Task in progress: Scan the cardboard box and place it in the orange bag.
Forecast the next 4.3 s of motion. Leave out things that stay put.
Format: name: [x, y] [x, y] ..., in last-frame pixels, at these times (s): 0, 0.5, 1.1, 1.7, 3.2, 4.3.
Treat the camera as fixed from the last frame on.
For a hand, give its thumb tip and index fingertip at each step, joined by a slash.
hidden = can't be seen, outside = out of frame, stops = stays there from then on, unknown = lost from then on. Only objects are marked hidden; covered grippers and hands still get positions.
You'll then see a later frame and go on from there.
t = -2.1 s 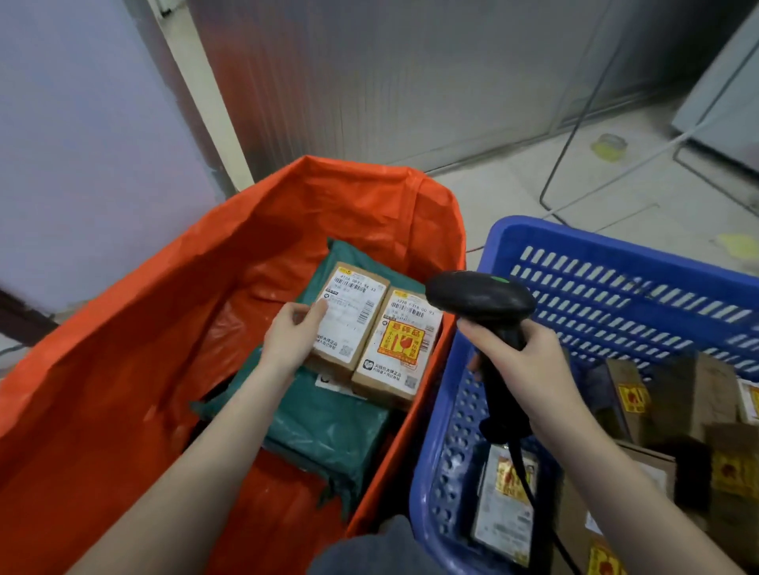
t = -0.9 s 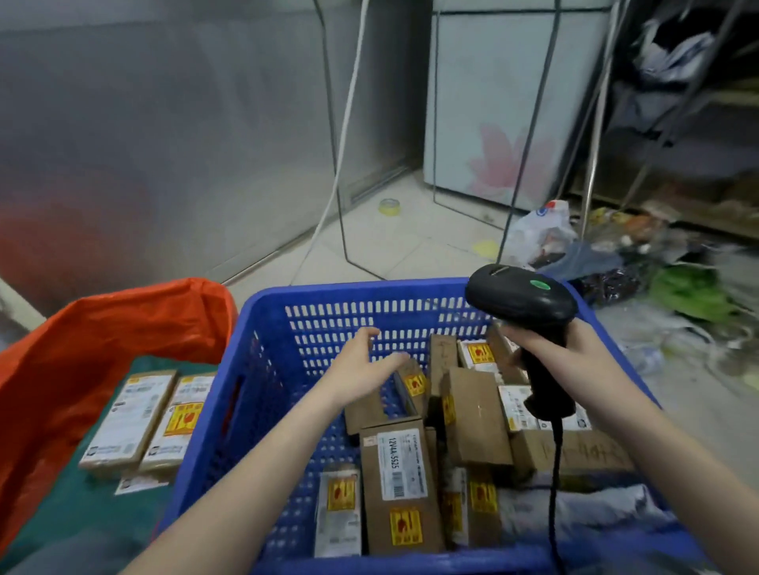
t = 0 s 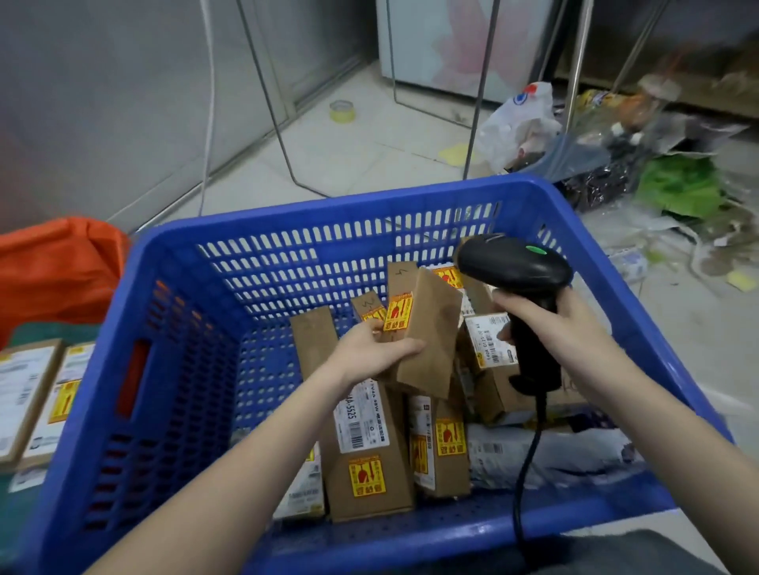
black handheld barcode scanner: [522, 294] [473, 156] [368, 190] [376, 179] [291, 225] outside
cardboard box with two fragile stickers: [423, 332] [316, 198] [263, 199] [269, 231] [145, 191] outside
left hand: [425, 340]/[402, 330] [267, 260]/[243, 162] [201, 243]/[159, 126] [175, 199]/[204, 198] [127, 183]/[76, 165] outside
right hand: [491, 287]/[493, 285] [410, 157]/[423, 163] [300, 178]/[322, 168] [303, 194]/[344, 175] [233, 220]/[256, 204] outside

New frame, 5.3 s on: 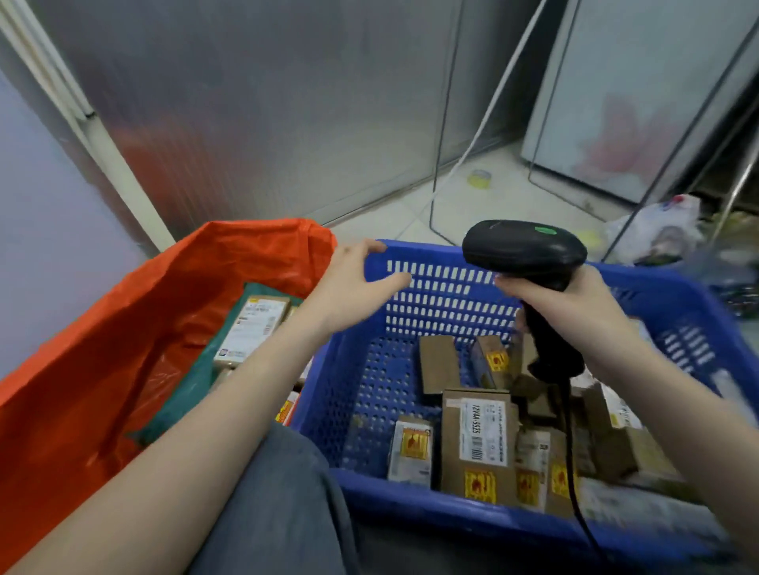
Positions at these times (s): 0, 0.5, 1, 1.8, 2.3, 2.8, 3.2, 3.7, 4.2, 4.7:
black handheld barcode scanner: [534, 279] [665, 340] [605, 373] [681, 265] [586, 276] [568, 279] [564, 280] [523, 270] [396, 275] [395, 284]
flat cardboard box labelled 12V4A-5525: [479, 448] [479, 448] [478, 452] [518, 298] [473, 230] [466, 234] [461, 238] [375, 210] [285, 237] [311, 280]
left hand: [406, 272]/[388, 245] [505, 357]/[482, 330] [500, 416]/[474, 377] [496, 263]/[462, 270] [433, 221]/[417, 218] [436, 222]/[416, 219] [433, 225]/[412, 221] [368, 195]/[333, 171] [265, 249]/[272, 210] [301, 272]/[310, 234]
right hand: [494, 276]/[504, 275] [624, 335]/[642, 342] [577, 370]/[582, 366] [636, 244]/[643, 246] [550, 256]/[550, 279] [539, 267]/[543, 291] [536, 272]/[542, 297] [491, 256]/[498, 274] [374, 271]/[387, 285] [373, 280]/[382, 286]

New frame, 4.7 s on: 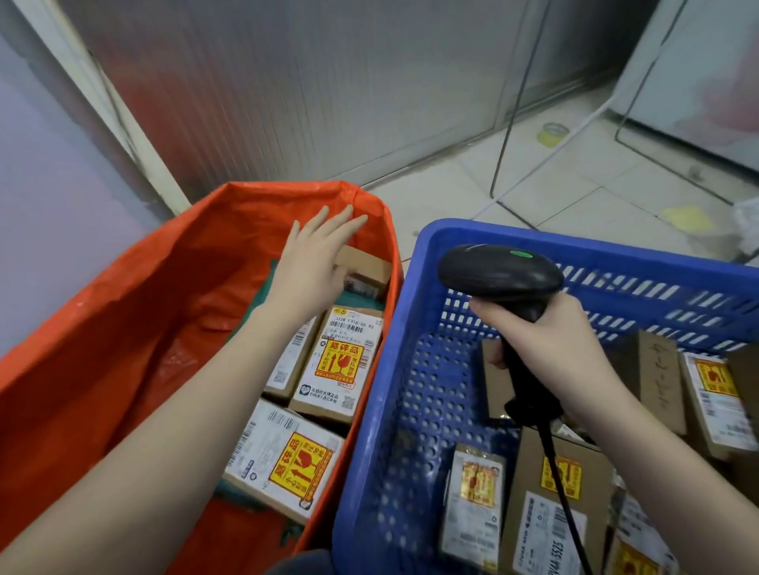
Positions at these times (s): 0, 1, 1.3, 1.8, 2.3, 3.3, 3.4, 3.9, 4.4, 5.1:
black handheld barcode scanner: [508, 306] outside outside outside outside outside outside outside outside outside
cardboard box marked 1-4-4043: outside outside outside outside outside outside outside outside [752, 320] [716, 311]
left hand: [349, 263]/[365, 209] outside outside outside outside outside/[747, 320] [750, 445]/[716, 321] [718, 301]/[618, 289] [694, 327]/[581, 238] [667, 318]/[562, 227]
right hand: [472, 297]/[482, 306] outside outside outside outside outside outside outside outside outside

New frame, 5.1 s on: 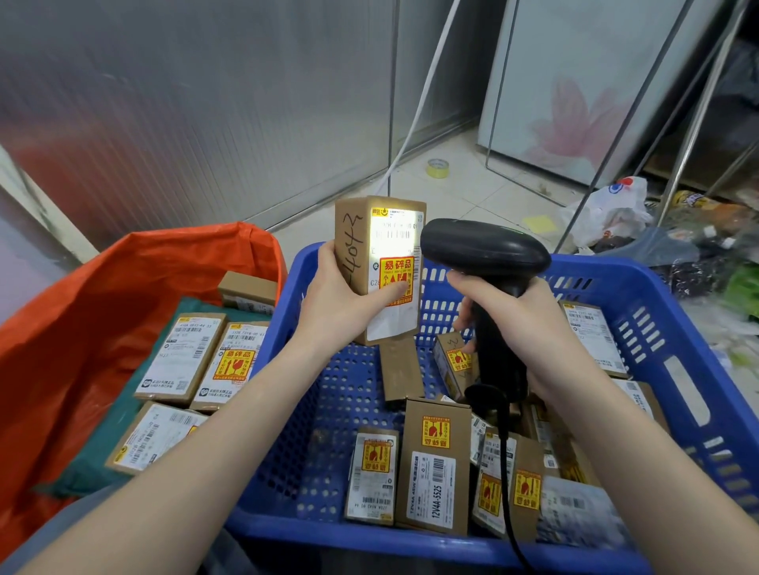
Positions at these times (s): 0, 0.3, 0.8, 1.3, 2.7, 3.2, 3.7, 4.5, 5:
black handheld barcode scanner: [490, 282] [490, 285] [486, 282] [433, 271] [182, 341] [188, 316] [428, 262] [701, 392] [674, 407]
cardboard box marked 1-4-4043: [382, 269] [379, 269] [382, 268] [325, 222] [86, 375] [112, 363] [137, 352] stops
cardboard box with white shipping label: [631, 401] [631, 401] [631, 401] [631, 401] [631, 401] [631, 401] [631, 401] [631, 401] [598, 401]
left hand: [404, 283]/[350, 236] [401, 282]/[347, 236] [400, 281]/[345, 236] [332, 226]/[281, 184] [60, 353]/[37, 351] [79, 309]/[75, 291] [280, 230]/[268, 194] [576, 399]/[544, 342] [574, 434]/[559, 362]
right hand: [447, 270]/[449, 297] [448, 277]/[454, 297] [444, 275]/[442, 271] [400, 279]/[398, 272] [151, 348]/[171, 350] [153, 318]/[169, 334] [386, 266]/[394, 277] [663, 376]/[668, 394] [640, 391]/[643, 410]

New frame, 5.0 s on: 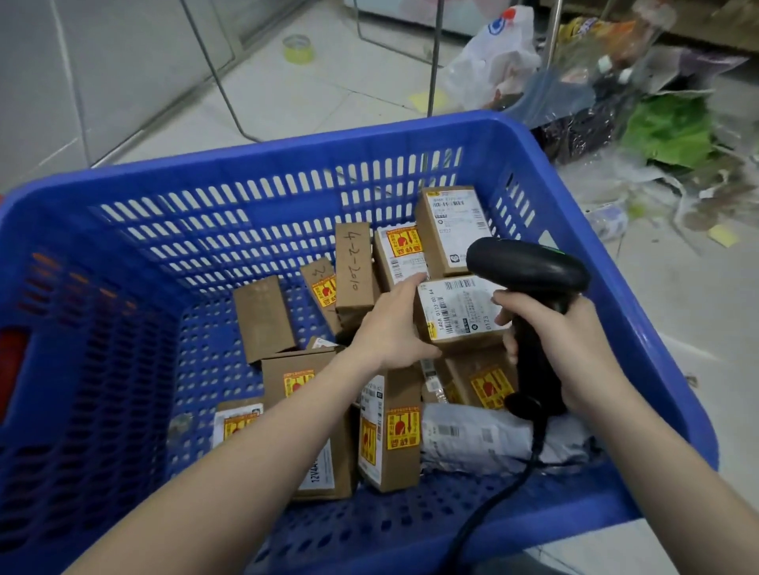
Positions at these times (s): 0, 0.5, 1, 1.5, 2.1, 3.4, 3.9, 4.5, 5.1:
black handheld barcode scanner: [534, 302] [489, 198] [89, 36] [138, 78] [125, 118] [45, 186] outside outside outside
cardboard box with white shipping label: [463, 311] [363, 243] outside outside outside [37, 165] [20, 163] outside outside
left hand: [444, 354]/[424, 270] [334, 306]/[308, 187] outside outside outside outside outside unknown
right hand: [495, 291]/[499, 315] [420, 191]/[439, 232] outside/[33, 26] [3, 55]/[104, 67] [11, 96]/[102, 140] outside outside outside outside

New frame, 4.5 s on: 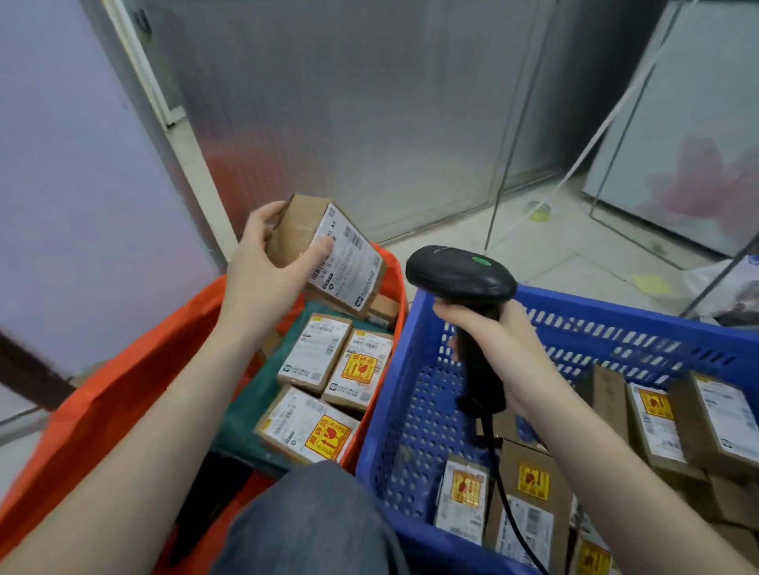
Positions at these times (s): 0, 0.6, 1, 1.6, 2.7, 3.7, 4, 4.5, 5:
black handheld barcode scanner: [470, 305] [293, 324] [316, 324] [521, 299] outside [756, 428] outside [758, 358] [707, 358]
cardboard box with white shipping label: [328, 253] [220, 323] [241, 375] stops
cardboard box marked 4-2-2010: [607, 403] [607, 403] [607, 403] [607, 403] [607, 403] [609, 376] [653, 318] [606, 307] [577, 316]
left hand: [330, 237]/[294, 199] [221, 331]/[181, 295] [235, 316]/[207, 293] [414, 272]/[389, 223] [655, 417]/[626, 368] [613, 380]/[579, 347] [635, 325]/[607, 289] [604, 295]/[564, 284] [573, 276]/[534, 261]
right hand: [435, 304]/[439, 300] [268, 325]/[273, 320] [291, 322]/[296, 318] [484, 298]/[491, 307] [756, 441]/outside [716, 406]/[718, 406] outside [708, 344]/[703, 353] [660, 347]/[666, 363]

